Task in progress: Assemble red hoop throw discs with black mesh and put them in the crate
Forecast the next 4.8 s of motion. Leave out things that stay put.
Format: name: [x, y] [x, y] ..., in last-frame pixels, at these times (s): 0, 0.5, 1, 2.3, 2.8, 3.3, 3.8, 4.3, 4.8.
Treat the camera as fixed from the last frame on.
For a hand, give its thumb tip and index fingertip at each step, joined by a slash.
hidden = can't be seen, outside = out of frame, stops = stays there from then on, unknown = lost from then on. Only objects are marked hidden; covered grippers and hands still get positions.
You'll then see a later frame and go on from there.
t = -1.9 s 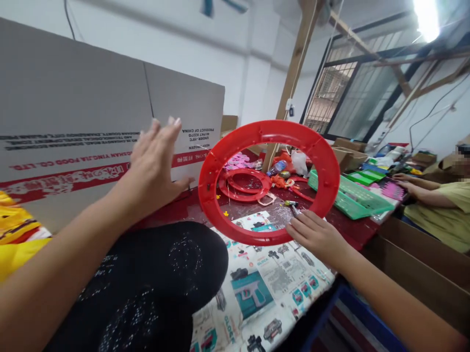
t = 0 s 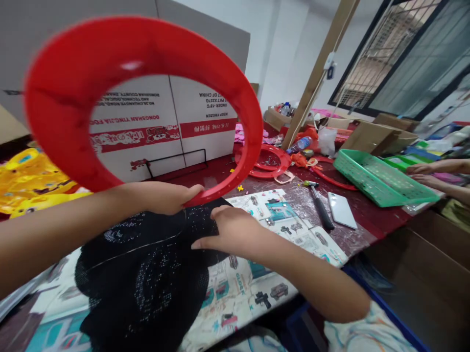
red plastic hoop frame: hidden [118, 151] [157, 229] [150, 229] [152, 230] stops
right hand: [188, 249]/[207, 229] [207, 223]/[211, 228] [206, 241]/[207, 243] [202, 246]/[207, 253] [206, 248]/[209, 250] [206, 242]/[209, 247] [205, 251]/[205, 259] [205, 242]/[203, 247] [203, 243]/[208, 248]

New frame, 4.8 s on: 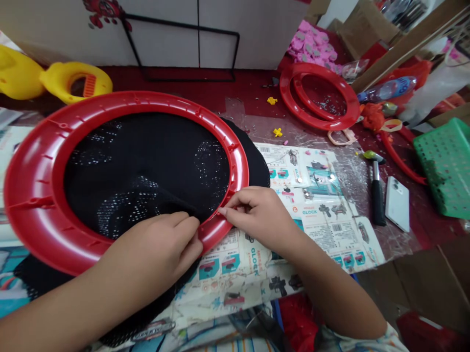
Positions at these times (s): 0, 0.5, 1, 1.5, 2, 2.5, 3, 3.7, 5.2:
left hand: [193, 232]/[185, 249] [197, 229]/[199, 228] [200, 232]/[194, 246] [196, 235]/[198, 239] [205, 227]/[202, 237] [202, 237]/[194, 244] [209, 231]/[199, 245] [196, 235]/[184, 253] [194, 235]/[184, 247]
right hand: [221, 206]/[227, 215] [221, 215]/[224, 227] [228, 212]/[227, 217] [225, 213]/[224, 221] [233, 210]/[234, 217] [229, 213]/[234, 224] [233, 212]/[233, 219] [226, 219]/[221, 223] [225, 216]/[225, 222]

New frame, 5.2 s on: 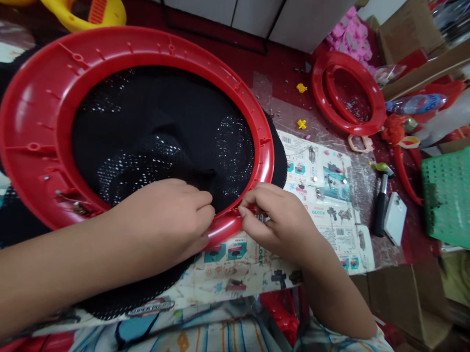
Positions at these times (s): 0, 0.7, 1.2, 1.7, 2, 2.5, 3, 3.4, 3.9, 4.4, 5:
red plastic hoop frame: [143, 139] [143, 143] [147, 148] [153, 148] [148, 152] [148, 152] [152, 142] [155, 144] [153, 147] [154, 145] [151, 141]
left hand: [209, 220]/[196, 230] [204, 225]/[191, 236] [216, 217]/[208, 231] [213, 225]/[200, 237] [213, 221]/[211, 230] [208, 222]/[202, 235] [204, 217]/[195, 231] [204, 220]/[196, 229] [219, 219]/[202, 232] [217, 221]/[198, 235] [207, 221]/[194, 237]
right hand: [245, 206]/[243, 212] [241, 209]/[240, 219] [248, 211]/[245, 217] [245, 204]/[248, 216] [241, 212]/[243, 221] [249, 202]/[246, 211] [241, 204]/[244, 214] [239, 206]/[241, 217] [243, 209]/[242, 214] [252, 204]/[246, 211] [248, 197]/[245, 205]

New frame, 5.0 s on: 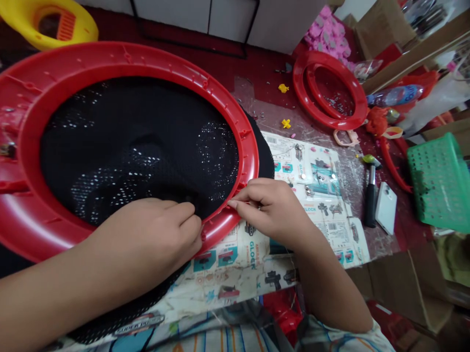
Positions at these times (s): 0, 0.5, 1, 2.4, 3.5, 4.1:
left hand: [192, 227]/[180, 245] [186, 222]/[176, 241] [191, 235]/[194, 238] [199, 222]/[187, 242] [194, 225]/[174, 243] [206, 218]/[189, 236]
right hand: [232, 199]/[231, 208] [230, 203]/[230, 210] [223, 215]/[218, 221] [236, 204]/[235, 210] [229, 202]/[234, 211] [233, 209]/[229, 218]

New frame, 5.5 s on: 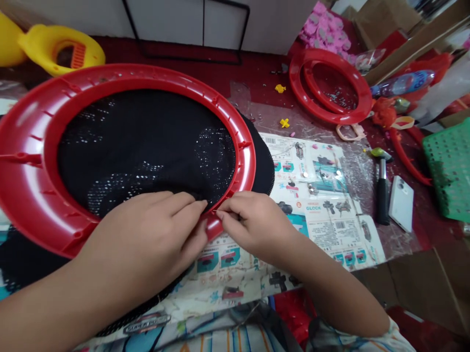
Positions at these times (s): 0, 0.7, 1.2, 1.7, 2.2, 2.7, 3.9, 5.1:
red plastic hoop frame: [130, 159] [128, 162] [138, 156] [137, 154] [136, 154] [136, 154] [133, 153] [135, 148]
left hand: [200, 222]/[201, 219] [195, 219]/[187, 235] [176, 224]/[174, 232] [193, 217]/[186, 232] [193, 216]/[189, 227] [194, 216]/[187, 227] [195, 215]/[184, 230] [193, 217]/[177, 223]
right hand: [221, 210]/[220, 221] [228, 197]/[231, 206] [221, 210]/[224, 220] [222, 210]/[220, 215] [232, 194]/[233, 204] [229, 198]/[227, 201] [235, 200]/[234, 206] [228, 202]/[230, 213]

